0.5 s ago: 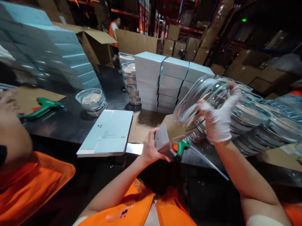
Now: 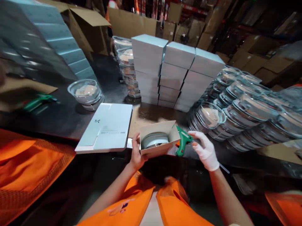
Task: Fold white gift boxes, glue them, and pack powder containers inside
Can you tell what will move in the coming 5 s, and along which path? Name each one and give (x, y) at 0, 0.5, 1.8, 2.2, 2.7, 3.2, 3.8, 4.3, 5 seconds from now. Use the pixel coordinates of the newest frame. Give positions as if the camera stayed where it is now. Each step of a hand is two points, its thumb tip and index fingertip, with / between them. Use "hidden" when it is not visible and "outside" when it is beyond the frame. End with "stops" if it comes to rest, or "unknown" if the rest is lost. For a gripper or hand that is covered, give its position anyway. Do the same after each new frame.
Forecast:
white gift box: (158, 141) (155, 143) (157, 157) (156, 157) (157, 155) (155, 159) (159, 160) (158, 162) (170, 136)
green glue gun: (183, 138) (183, 138) (179, 152) (169, 153) (186, 147) (180, 135) stops
left hand: (148, 157)/(142, 137) (147, 161)/(142, 146) (156, 149)/(154, 145) (156, 151)/(154, 146) (154, 151)/(152, 146) (147, 150)/(145, 146) (144, 150)/(145, 141) (147, 149)/(150, 151) (125, 133)/(127, 122)
right hand: (192, 146)/(189, 135) (168, 137)/(173, 128) (172, 163)/(174, 166) (167, 161)/(169, 162) (179, 156)/(180, 156) (181, 135)/(182, 142) (180, 159)/(166, 147) (169, 153)/(167, 148) (182, 149)/(183, 147)

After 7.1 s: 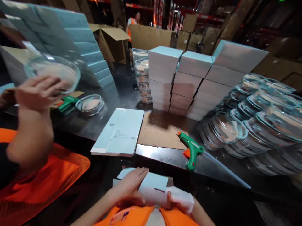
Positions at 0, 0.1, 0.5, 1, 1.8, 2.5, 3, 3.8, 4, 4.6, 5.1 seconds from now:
green glue gun: (191, 147) (191, 147) (191, 147) (191, 147) (191, 147) (192, 148) (192, 146) (201, 152) (199, 157) (181, 164) (186, 153)
white gift box: (144, 187) (143, 188) (165, 161) (165, 164) (162, 170) (165, 168) (157, 169) (156, 171) (158, 171) (162, 172) (162, 171)
left hand: (145, 202)/(150, 172) (145, 204)/(149, 176) (154, 172)/(147, 152) (150, 180)/(153, 165) (156, 176)/(154, 167) (154, 178)/(153, 164) (151, 165)/(148, 159) (152, 160)/(150, 156) (156, 162)/(153, 157) (163, 163)/(161, 157) (157, 163)/(154, 156)

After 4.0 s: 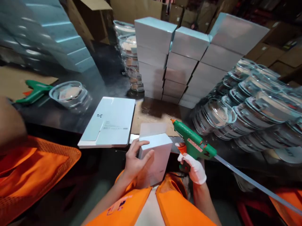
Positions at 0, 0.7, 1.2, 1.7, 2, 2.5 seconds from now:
green glue gun: (193, 141) (176, 149) (181, 139) (185, 131) stops
white gift box: (154, 157) (158, 158) (157, 157) (153, 158) (161, 159) (156, 166)
left hand: (151, 149)/(148, 145) (158, 150)/(156, 144) (153, 150)/(149, 144) (147, 150)/(144, 144) (155, 153)/(151, 147) (149, 152)/(147, 149)
right hand: (183, 152)/(181, 161) (170, 159)/(172, 162) unknown

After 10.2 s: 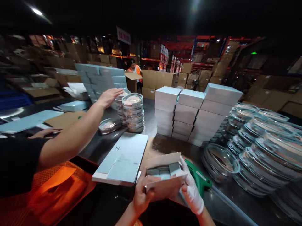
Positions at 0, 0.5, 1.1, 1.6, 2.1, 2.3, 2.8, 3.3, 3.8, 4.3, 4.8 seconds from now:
green glue gun: (199, 178) (199, 178) (199, 178) (199, 178) (199, 178) (199, 178) (196, 178) (195, 178) (193, 175) (185, 195) (189, 188)
white gift box: (164, 176) (163, 179) (164, 177) (157, 177) (155, 177) (156, 176) (159, 177) (161, 178) (151, 194) (167, 198) (165, 199)
left hand: (154, 193)/(158, 181) (155, 202)/(153, 178) (159, 190)/(155, 178) (154, 190)/(147, 181) (154, 191)/(146, 181) (154, 190)/(147, 181) (155, 191)/(148, 181) (156, 189)/(152, 178) (148, 189)/(143, 181) (166, 188)/(165, 180) (166, 192)/(162, 183)
right hand: (180, 181)/(176, 161) (180, 175)/(173, 171) (181, 180)/(175, 168) (235, 206)/(234, 200) (228, 204)/(226, 203) (228, 204)/(226, 202) (193, 191)/(198, 197) (196, 191)/(199, 189) (193, 197)/(197, 209) (178, 214)/(181, 211) (182, 211)/(188, 216)

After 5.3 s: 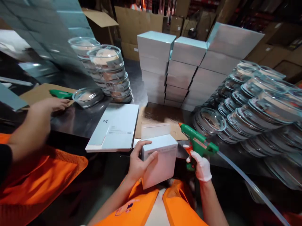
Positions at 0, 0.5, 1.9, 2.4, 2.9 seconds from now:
green glue gun: (198, 142) hidden (163, 136) stops
white gift box: (159, 159) (156, 159) (161, 158) (159, 146) (159, 149)
left hand: (156, 151)/(151, 144) (151, 151)/(147, 145) (157, 151)/(155, 146) (158, 157)/(160, 147) (130, 133)/(134, 130)

